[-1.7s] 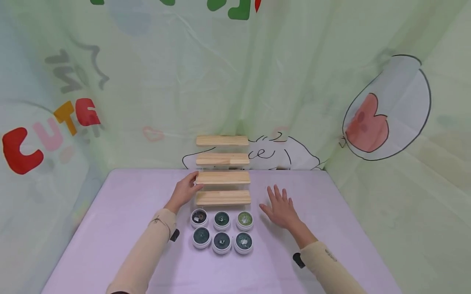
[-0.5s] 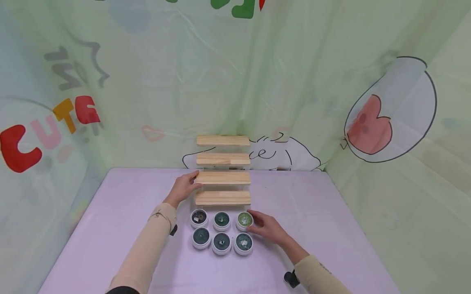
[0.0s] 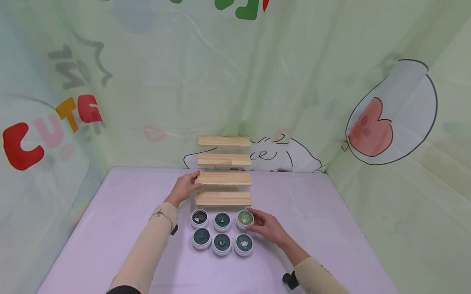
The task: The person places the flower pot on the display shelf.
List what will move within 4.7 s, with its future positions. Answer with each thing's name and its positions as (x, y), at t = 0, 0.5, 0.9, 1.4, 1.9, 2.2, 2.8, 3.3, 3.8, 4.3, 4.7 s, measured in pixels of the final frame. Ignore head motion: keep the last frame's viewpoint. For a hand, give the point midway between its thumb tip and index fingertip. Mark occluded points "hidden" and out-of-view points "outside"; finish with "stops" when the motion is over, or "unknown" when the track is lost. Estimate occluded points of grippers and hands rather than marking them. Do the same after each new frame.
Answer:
white pot with light green top: (246, 219) (238, 206) (232, 182) (226, 156) (220, 144) (219, 141) (219, 140) (217, 138) stops
right hand: (257, 217) (251, 205) (245, 182) (237, 156) (231, 143) (231, 139) (230, 138) (229, 139) (234, 137) (243, 149) (255, 171)

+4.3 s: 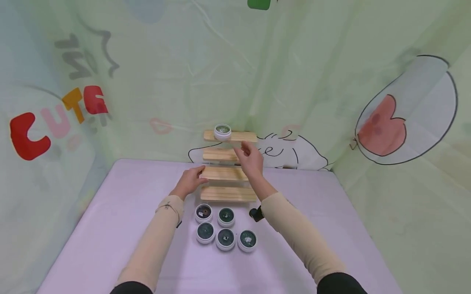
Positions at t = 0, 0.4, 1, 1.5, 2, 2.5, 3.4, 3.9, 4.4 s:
white pot with dark green top: (248, 240) (248, 240) (248, 240) (248, 240) (248, 240) (249, 239) (250, 230) (255, 195) (254, 171)
right hand: (249, 145) (262, 168) (267, 203) (263, 227) (260, 237) (258, 238) (261, 227) (266, 194) (266, 169)

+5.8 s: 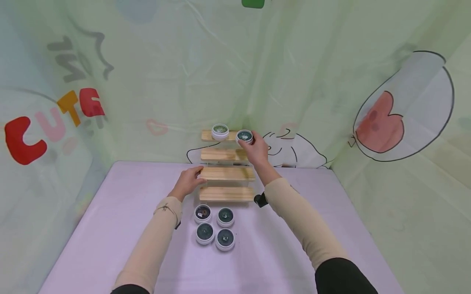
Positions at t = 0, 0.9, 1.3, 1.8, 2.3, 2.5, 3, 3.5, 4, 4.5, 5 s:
white pot with dark green top: (225, 238) (225, 238) (225, 238) (225, 238) (225, 238) (225, 238) (225, 238) (225, 239) (225, 239) (227, 233) (230, 204)
right hand: (256, 135) (257, 131) (260, 132) (264, 147) (258, 176) (255, 189) (247, 220) (239, 237) (237, 238) (239, 233) (242, 204)

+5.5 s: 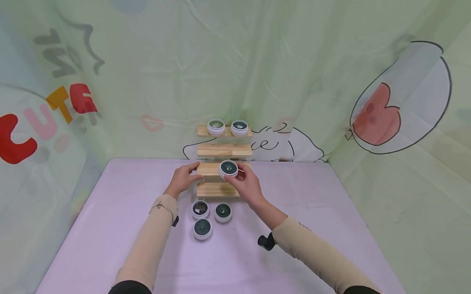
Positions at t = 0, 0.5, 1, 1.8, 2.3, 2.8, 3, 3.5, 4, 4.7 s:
white pot with dark green top: (229, 169) (227, 156) (223, 150) (219, 147) stops
right hand: (240, 170) (238, 156) (234, 150) (231, 146) (231, 145) (237, 149) (241, 155) (247, 181) (245, 203) (242, 216)

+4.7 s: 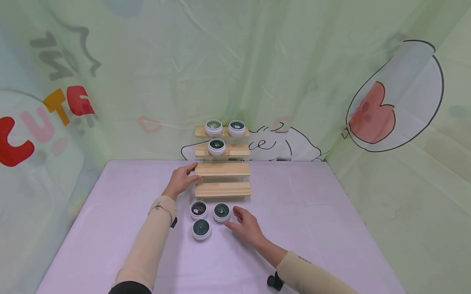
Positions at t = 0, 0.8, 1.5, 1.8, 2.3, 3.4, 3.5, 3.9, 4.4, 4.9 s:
white pot with dark green top: (222, 212) (221, 212) (225, 205) (232, 188) (241, 158) (239, 147) stops
right hand: (240, 215) (233, 211) (237, 204) (244, 187) (253, 157) (250, 146) (250, 145) (249, 147) (253, 158) (242, 185)

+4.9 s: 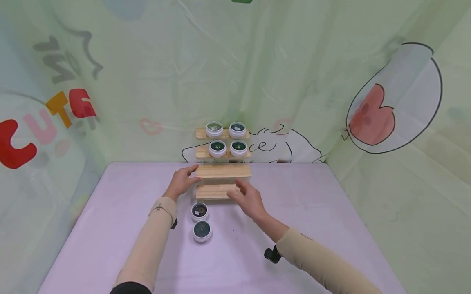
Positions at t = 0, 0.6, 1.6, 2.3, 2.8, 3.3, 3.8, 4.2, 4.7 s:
white pot with dark green top: (202, 230) (202, 230) (200, 231) (203, 228) (210, 209) (218, 179) (217, 171) stops
right hand: (242, 186) (230, 222) (213, 231) (215, 228) (222, 208) (231, 179) (228, 171) stops

